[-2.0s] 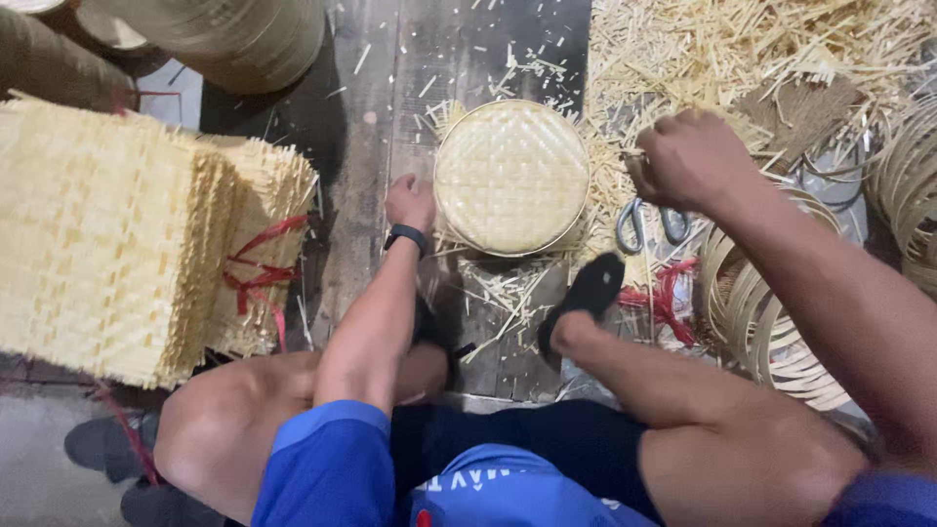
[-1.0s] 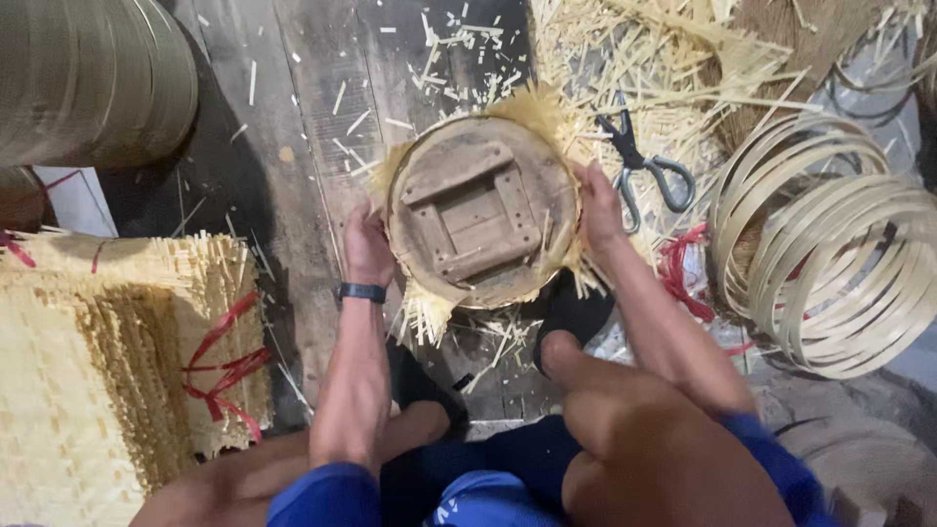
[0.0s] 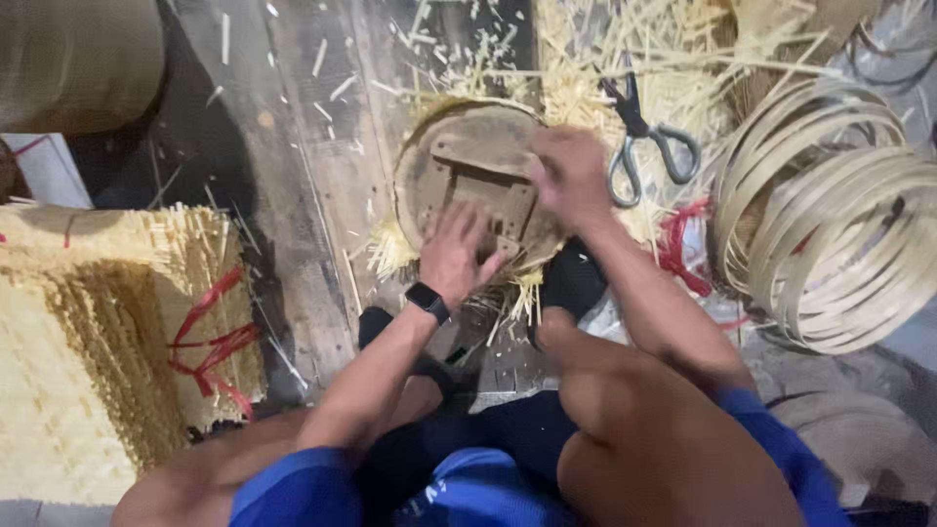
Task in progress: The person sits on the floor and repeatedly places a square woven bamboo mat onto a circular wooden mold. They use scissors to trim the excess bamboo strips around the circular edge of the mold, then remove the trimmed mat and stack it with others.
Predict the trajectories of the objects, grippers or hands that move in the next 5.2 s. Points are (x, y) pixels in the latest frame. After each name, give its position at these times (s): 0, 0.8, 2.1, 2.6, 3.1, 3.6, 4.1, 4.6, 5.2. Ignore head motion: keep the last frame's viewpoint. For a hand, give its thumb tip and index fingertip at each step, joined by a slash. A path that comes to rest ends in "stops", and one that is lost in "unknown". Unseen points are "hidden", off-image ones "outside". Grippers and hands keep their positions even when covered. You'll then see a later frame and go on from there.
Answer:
round wooden mold: (480, 186) (481, 182) (466, 186) (463, 187) (463, 187) (467, 187) (465, 191) (462, 185) (463, 194)
large metal scissors: (638, 130) (671, 166) (574, 160) (555, 139) (575, 145) (586, 157) (583, 157) (564, 141) (557, 140)
left hand: (495, 256)/(476, 207) (523, 151)/(443, 135) (527, 184)/(465, 131) (521, 206)/(480, 137) (512, 223)/(497, 150) (496, 253)/(516, 181) (521, 213)/(475, 170) (521, 233)/(490, 178) (496, 257)/(492, 194)
right hand: (539, 172)/(541, 143) (634, 208)/(645, 212) (568, 178)/(601, 163) (563, 168)/(597, 153) (573, 176)/(605, 148) (587, 176)/(614, 161) (583, 172)/(605, 160) (572, 164)/(595, 143) (576, 160)/(596, 144)

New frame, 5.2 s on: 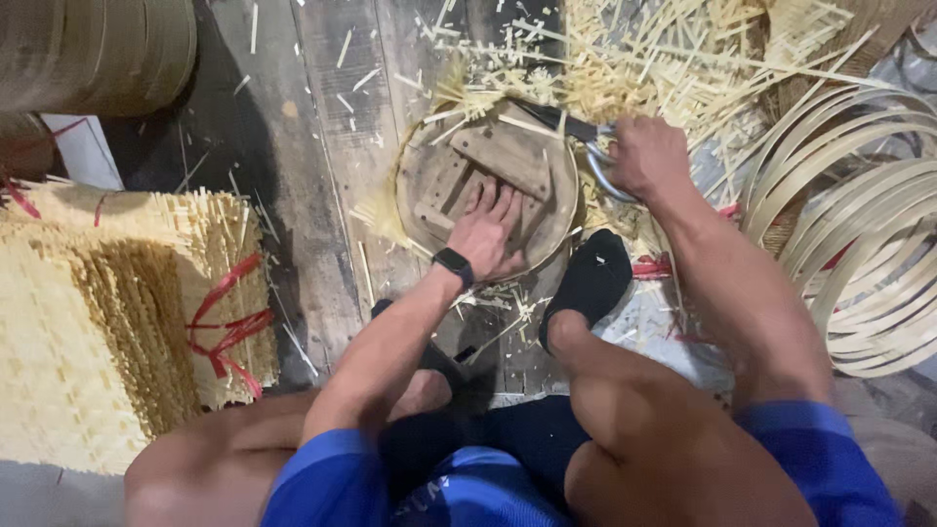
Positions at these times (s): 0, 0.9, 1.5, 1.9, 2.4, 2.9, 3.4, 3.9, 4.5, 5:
large metal scissors: (589, 133) (573, 118) (633, 159) (609, 139) (609, 144) (625, 157) (607, 133) (610, 134) (618, 162) (613, 142)
left hand: (517, 254)/(517, 189) (552, 194)/(486, 142) (527, 241)/(521, 161) (522, 239)/(515, 163) (557, 214)/(498, 164) (543, 247)/(512, 174) (517, 258)/(517, 181) (504, 263)/(515, 195) (542, 248)/(516, 215) (542, 249)/(517, 215)
right hand: (607, 156)/(630, 140) (584, 149)/(622, 125) (624, 156)/(649, 152) (638, 145)/(643, 140) (634, 153)/(647, 148) (638, 160)/(652, 149) (629, 152)/(652, 136) (634, 151)/(650, 152) (621, 189)/(656, 162) (626, 158)/(653, 147)

